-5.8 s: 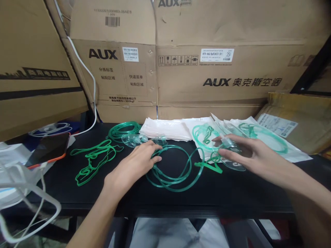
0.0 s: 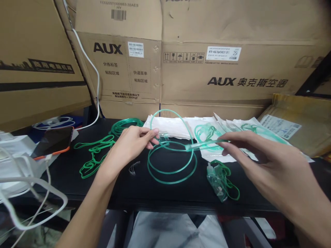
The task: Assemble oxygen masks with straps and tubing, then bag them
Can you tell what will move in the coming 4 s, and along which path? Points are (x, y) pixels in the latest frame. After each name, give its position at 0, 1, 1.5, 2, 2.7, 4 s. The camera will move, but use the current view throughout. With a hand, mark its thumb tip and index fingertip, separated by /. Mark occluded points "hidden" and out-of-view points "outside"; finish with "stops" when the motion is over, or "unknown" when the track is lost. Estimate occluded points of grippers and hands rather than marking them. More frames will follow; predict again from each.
coiled green oxygen tubing: (172, 150) (165, 167) (175, 174) (178, 174) (177, 171) (172, 164)
oxygen mask with green strap: (218, 182) (218, 182) (218, 182) (217, 181) (218, 165) (198, 164)
left hand: (161, 131)/(158, 142) (151, 149)/(147, 148) (154, 147)/(159, 148) (169, 154)/(165, 156) (173, 177)/(171, 173) (173, 157)/(179, 162)
right hand: (225, 146)/(222, 144) (211, 138)/(209, 137) (182, 145)/(172, 141) (220, 167)/(217, 163) (216, 169)/(209, 152) (192, 172)/(188, 160)

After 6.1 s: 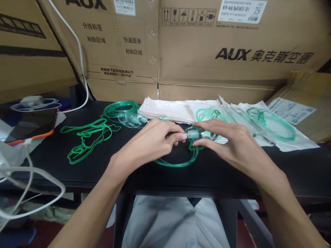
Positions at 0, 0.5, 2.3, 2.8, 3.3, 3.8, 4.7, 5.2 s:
coiled green oxygen tubing: (177, 156) (177, 156) hidden hidden (236, 190) (253, 203) (269, 211) (276, 218)
oxygen mask with green strap: (199, 136) (198, 137) hidden hidden (228, 164) (240, 161) (251, 161) (254, 166)
white and clear packaging bag: hidden hidden hidden hidden hidden (174, 105) (180, 66) (189, 143)
left hand: (183, 134)/(182, 144) (181, 131)/(184, 135) unknown
right hand: (196, 143)/(191, 128) (191, 139)/(189, 141) unknown

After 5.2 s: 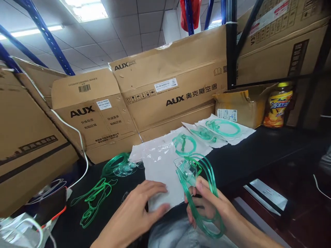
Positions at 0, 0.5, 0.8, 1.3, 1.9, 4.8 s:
coiled green oxygen tubing: (202, 196) (201, 202) (200, 203) (195, 213) (197, 210) (202, 127)
oxygen mask with green strap: (187, 172) (183, 178) (182, 180) (172, 201) (180, 192) (200, 125)
white and clear packaging bag: (162, 172) (162, 176) (162, 174) (164, 174) (157, 174) (208, 128)
left hand: (162, 204)/(167, 194) (164, 207)/(170, 199) (159, 207)/(171, 196) (169, 181)/(174, 188) (173, 180)/(181, 172) (196, 197)/(200, 210)
right hand: (197, 181)/(198, 196) (195, 186)/(194, 203) (194, 187)/(193, 204) (190, 207)/(195, 221) (187, 181)/(192, 201) (227, 128)/(225, 130)

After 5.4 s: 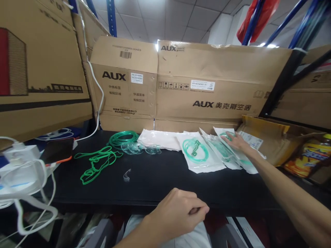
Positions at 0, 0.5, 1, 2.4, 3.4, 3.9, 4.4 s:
clear strapless oxygen mask: (153, 149) (153, 149) hidden (169, 173) (170, 175) (172, 173) (173, 172)
small metal nose clip: (127, 176) (127, 176) (127, 176) (159, 170) (164, 170) stops
left hand: (204, 208)/(201, 220) (205, 213)/(206, 217) (202, 214)/(204, 215) (162, 178)/(163, 167) (163, 174)/(165, 168) stops
right hand: (224, 136)/(226, 132) (219, 124)/(220, 122) (151, 157)/(147, 150) (169, 177)/(163, 169) (169, 175)/(163, 171) (171, 172)/(166, 170) (171, 171)/(167, 170)

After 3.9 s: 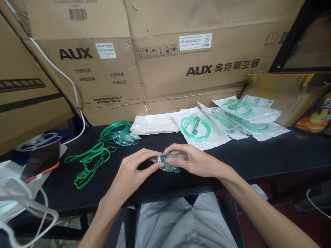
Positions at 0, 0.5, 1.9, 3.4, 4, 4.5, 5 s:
clear strapless oxygen mask: (169, 163) (170, 162) (161, 151) (165, 158) (170, 162) (178, 148) (181, 145)
small metal nose clip: (159, 160) (160, 159) (159, 149) (159, 154) (164, 158) (173, 141) (177, 139)
left hand: (161, 165)/(162, 157) (161, 164)/(162, 157) (157, 154)/(158, 158) (156, 158)/(161, 157) (161, 160)/(163, 166) (169, 139)/(170, 147) (174, 139)/(175, 146)
right hand: (167, 162)/(162, 159) (168, 161)/(163, 159) (165, 150)/(164, 146) (162, 156)/(161, 155) (164, 159)/(163, 160) (177, 142)/(176, 142) (180, 141)/(180, 144)

